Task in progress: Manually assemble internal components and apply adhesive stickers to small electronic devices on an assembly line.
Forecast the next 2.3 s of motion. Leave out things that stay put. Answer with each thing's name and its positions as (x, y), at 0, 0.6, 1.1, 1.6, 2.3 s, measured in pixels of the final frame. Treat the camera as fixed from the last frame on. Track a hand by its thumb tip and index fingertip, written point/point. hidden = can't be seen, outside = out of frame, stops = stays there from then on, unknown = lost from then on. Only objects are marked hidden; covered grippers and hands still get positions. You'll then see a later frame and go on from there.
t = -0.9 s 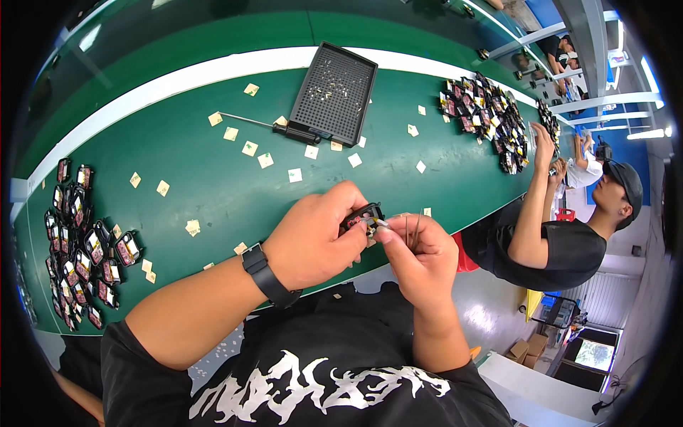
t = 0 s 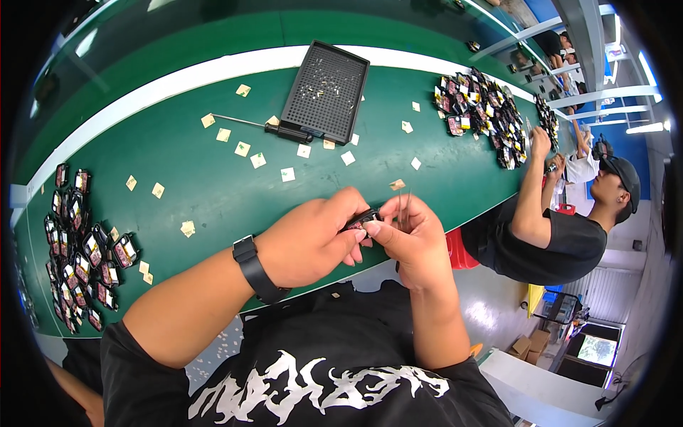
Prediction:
metal tweezers: (404, 217) (392, 220) (391, 221) (393, 244) (371, 243)
left hand: (356, 232)/(361, 224) (357, 211)/(355, 219) (361, 223)/(358, 226) (357, 209)/(358, 214) (345, 219)/(368, 209)
right hand: (374, 219)/(384, 211) (372, 218)/(367, 216) (364, 229)/(366, 228) (375, 246)/(380, 226) (357, 245)/(365, 207)

